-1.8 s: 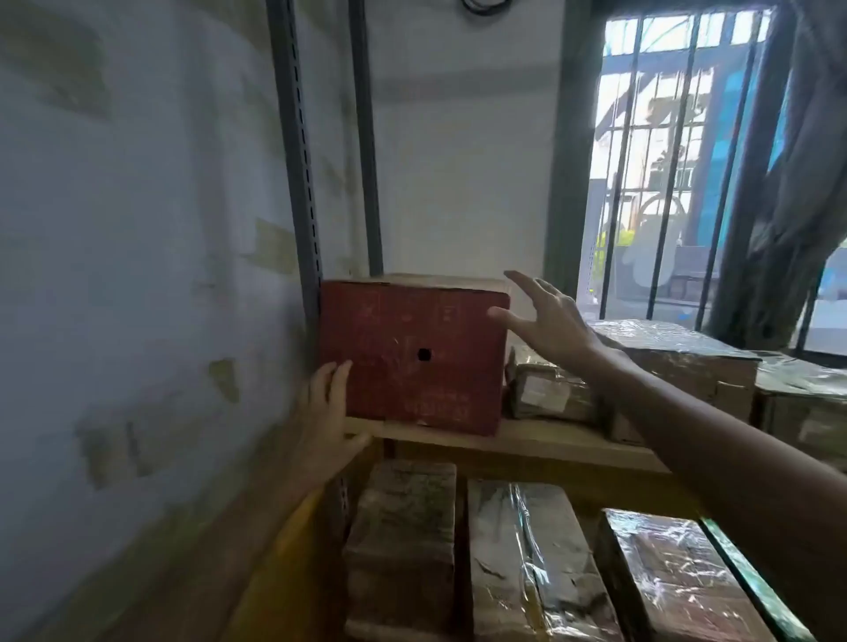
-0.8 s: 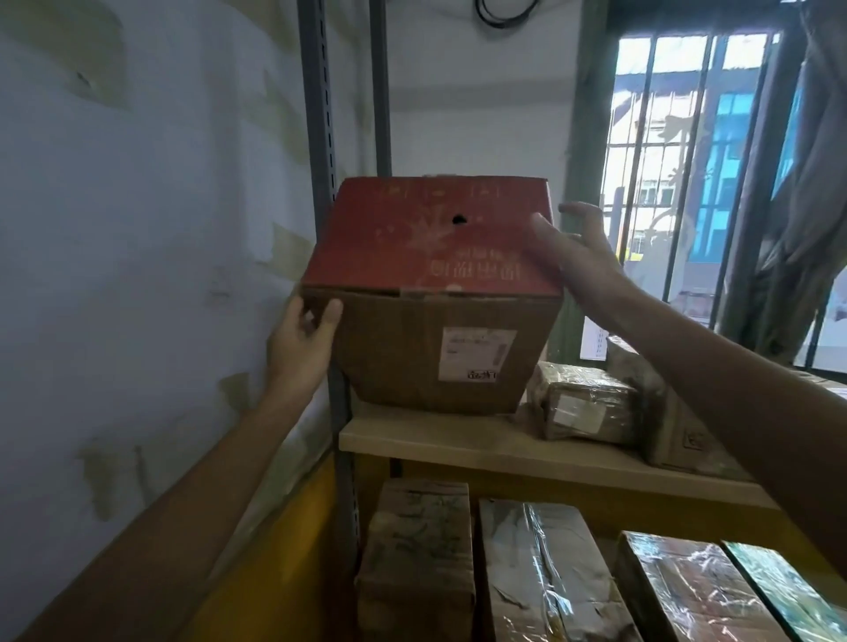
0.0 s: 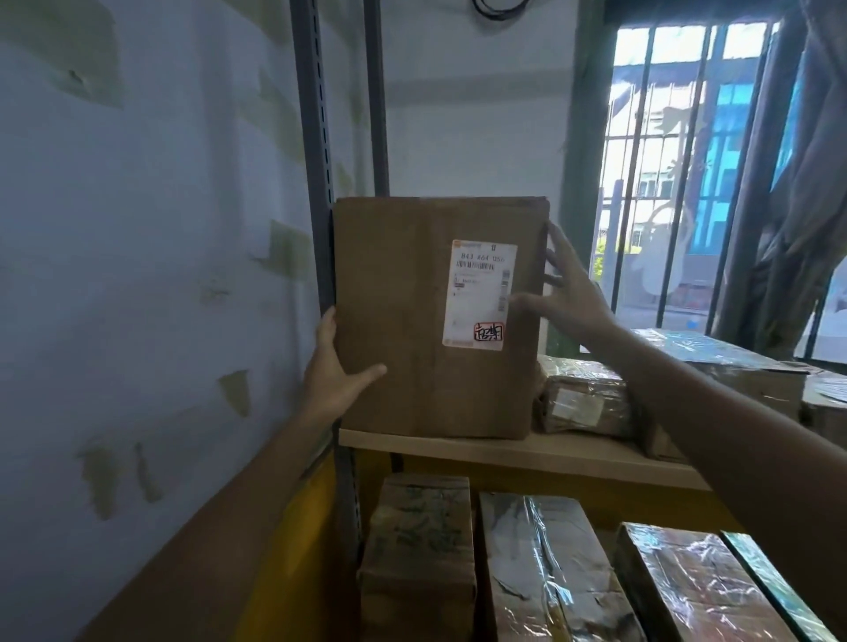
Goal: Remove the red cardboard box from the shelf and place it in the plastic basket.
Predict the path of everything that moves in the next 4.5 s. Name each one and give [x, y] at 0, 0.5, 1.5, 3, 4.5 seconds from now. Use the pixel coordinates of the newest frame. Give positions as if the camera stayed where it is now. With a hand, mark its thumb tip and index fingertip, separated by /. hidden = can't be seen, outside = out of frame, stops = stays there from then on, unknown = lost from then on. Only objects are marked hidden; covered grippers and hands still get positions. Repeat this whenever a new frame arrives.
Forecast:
large red and brown cardboard box: [438, 318] [438, 306] outside outside outside
left hand: [389, 361]/[334, 303] [406, 410]/[342, 360] outside outside outside
right hand: [502, 295]/[540, 222] [488, 323]/[539, 264] unknown

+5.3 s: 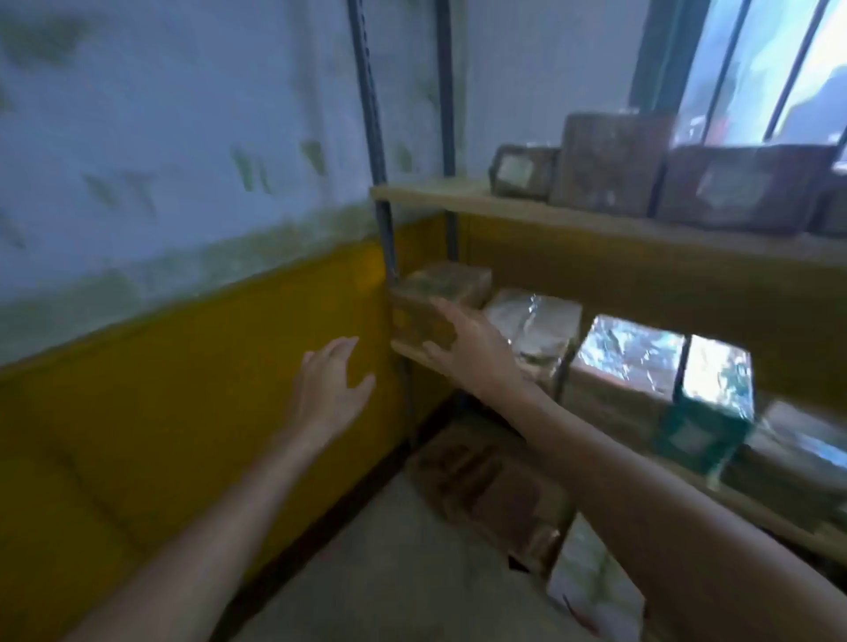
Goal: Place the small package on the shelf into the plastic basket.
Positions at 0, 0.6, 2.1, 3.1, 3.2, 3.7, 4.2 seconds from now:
small tape-wrapped package with white label: [523, 172] [523, 172] [492, 151] [478, 113] [497, 103] outside outside
left hand: [368, 369]/[353, 332] [342, 170]/[330, 133] [471, 149]/[471, 144] [468, 137]/[462, 71] [481, 127]/[490, 61] [701, 12]/[660, 15] outside
right hand: [425, 340]/[432, 293] [388, 104]/[400, 56] [491, 159]/[513, 130] [490, 96]/[506, 68] [514, 78]/[526, 34] outside outside

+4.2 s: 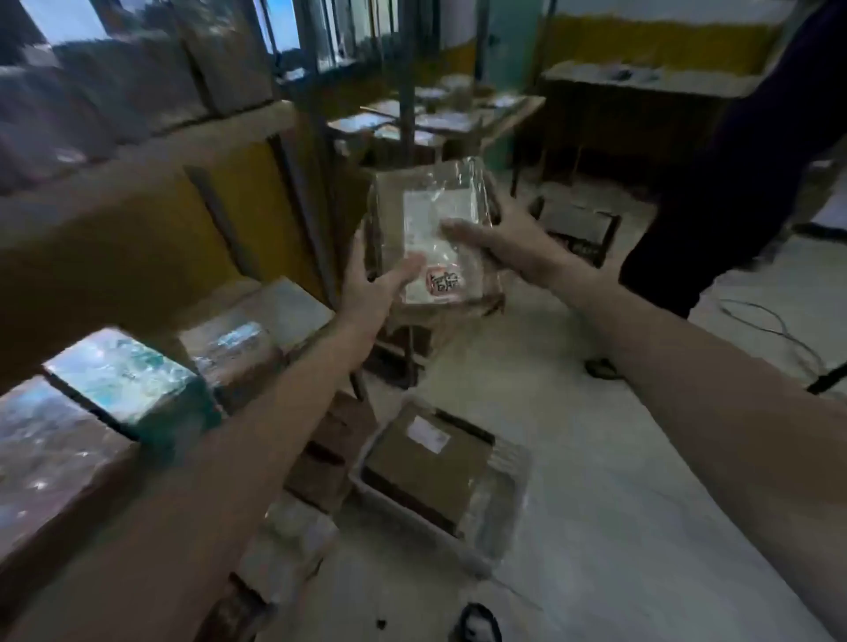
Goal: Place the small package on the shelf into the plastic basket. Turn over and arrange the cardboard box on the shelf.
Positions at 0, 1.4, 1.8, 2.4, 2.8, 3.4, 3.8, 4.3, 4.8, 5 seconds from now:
small tape-wrapped package with white label: [433, 240] [501, 481] [500, 483] [498, 484] [494, 492] [500, 494] [497, 490] [493, 482] [485, 457] [485, 457]
left hand: [433, 255]/[373, 217] [466, 505]/[466, 473] [450, 526]/[459, 496] [454, 529]/[459, 498] [456, 529]/[459, 498] [459, 531]/[460, 497] [456, 527]/[458, 501] [460, 522]/[457, 490] [435, 443]/[424, 427] [373, 401]/[355, 382]
right hand: [441, 226]/[464, 172] [492, 492]/[510, 496] [499, 492]/[509, 498] [495, 496]/[503, 509] [489, 504]/[481, 510] [494, 508]/[491, 520] [494, 491]/[485, 505] [485, 494]/[480, 505] [455, 415]/[465, 399] [403, 352]/[409, 328]

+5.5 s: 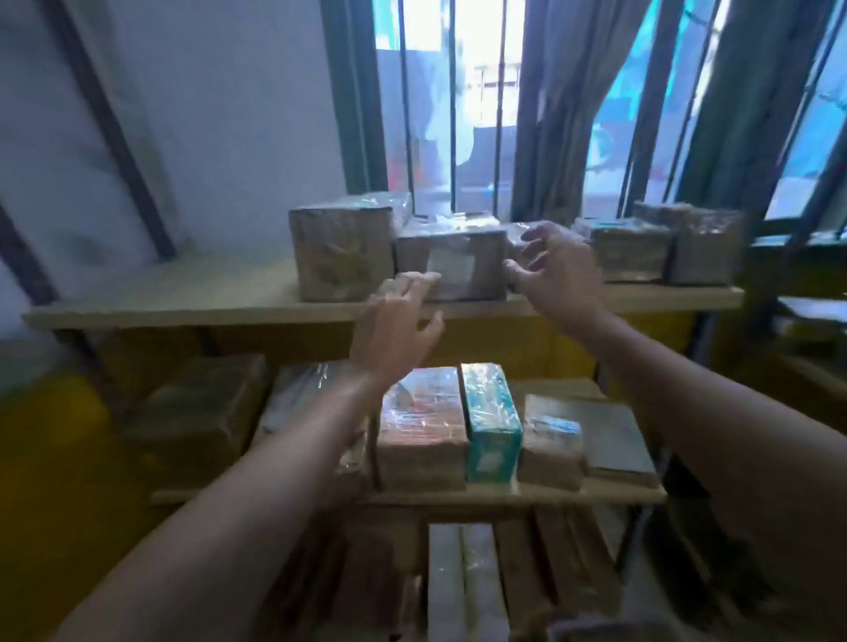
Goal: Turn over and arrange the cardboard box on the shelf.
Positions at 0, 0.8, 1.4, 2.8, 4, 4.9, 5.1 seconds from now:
medium taped brown cardboard box: [347, 248] [358, 244] [306, 169] [267, 152] [302, 246] [207, 257] [207, 257]
left hand: [439, 308]/[437, 269] [327, 274]/[302, 236] [276, 172]/[215, 101] [261, 201]/[249, 150] [259, 229]/[218, 185] [321, 242]/[316, 207] [403, 256]/[390, 217]
right hand: [504, 260]/[520, 244] [374, 238]/[394, 190] [334, 50]/[333, 79] [347, 122]/[332, 159] [294, 206]/[303, 203] [340, 170]/[351, 168] [443, 179]/[458, 203]

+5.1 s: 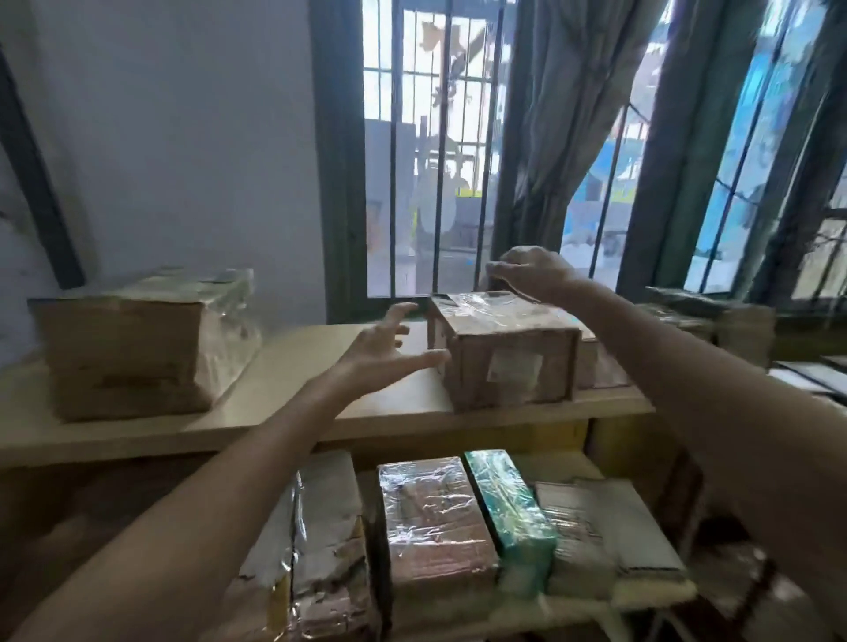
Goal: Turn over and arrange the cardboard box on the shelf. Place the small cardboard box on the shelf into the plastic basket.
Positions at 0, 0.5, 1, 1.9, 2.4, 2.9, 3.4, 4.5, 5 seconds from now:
flat cardboard box with yellowish label: [503, 347] [489, 297] [461, 235] [414, 308] [352, 343] [334, 339] [358, 342] stops
small cardboard box with red-printed tape: [602, 360] [602, 360] [602, 360] [602, 360] [602, 360] [602, 360] [610, 342] [619, 263] [627, 272]
left hand: [448, 352]/[420, 302] [457, 302]/[413, 288] [406, 266]/[369, 209] [400, 368]/[360, 278] [313, 356]/[302, 315] [367, 313]/[359, 290] [591, 378]/[551, 322] [587, 296]/[531, 230] [594, 306]/[550, 248]
right hand: [484, 262]/[496, 287] [520, 232]/[497, 264] [502, 164]/[491, 170] [429, 269]/[449, 256] [384, 312]/[381, 312] [417, 280]/[421, 274] [588, 316]/[590, 323] [611, 220]/[605, 185] [614, 249]/[608, 216]

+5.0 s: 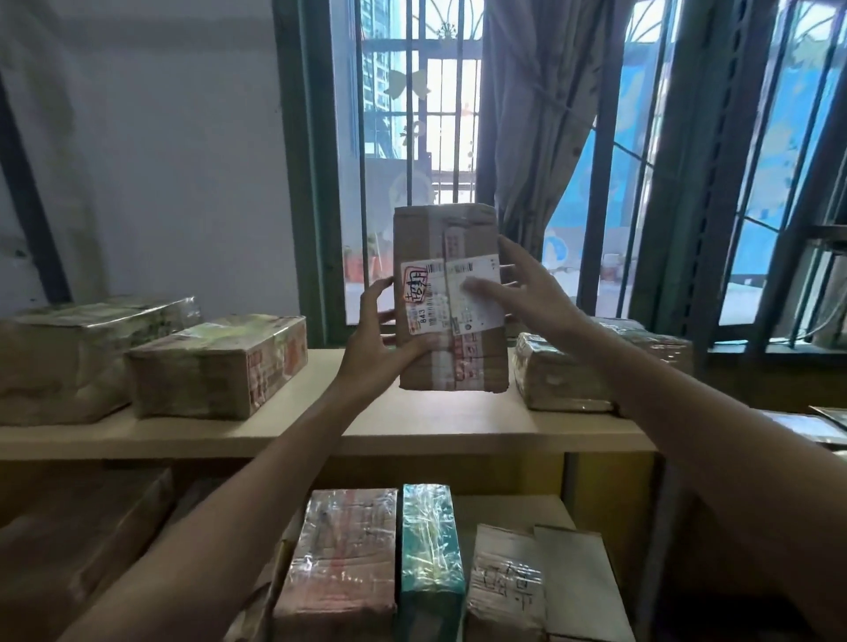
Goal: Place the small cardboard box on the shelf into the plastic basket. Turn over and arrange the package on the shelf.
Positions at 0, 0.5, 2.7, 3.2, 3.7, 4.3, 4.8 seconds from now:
small cardboard box with red-printed tape: [450, 298] [622, 387] hidden outside outside hidden hidden
left hand: [442, 333]/[399, 274] [603, 472]/[554, 367] outside outside outside [457, 331]/[464, 298] [531, 354]/[520, 313]
right hand: [466, 275]/[477, 241] [654, 392]/[681, 354] unknown

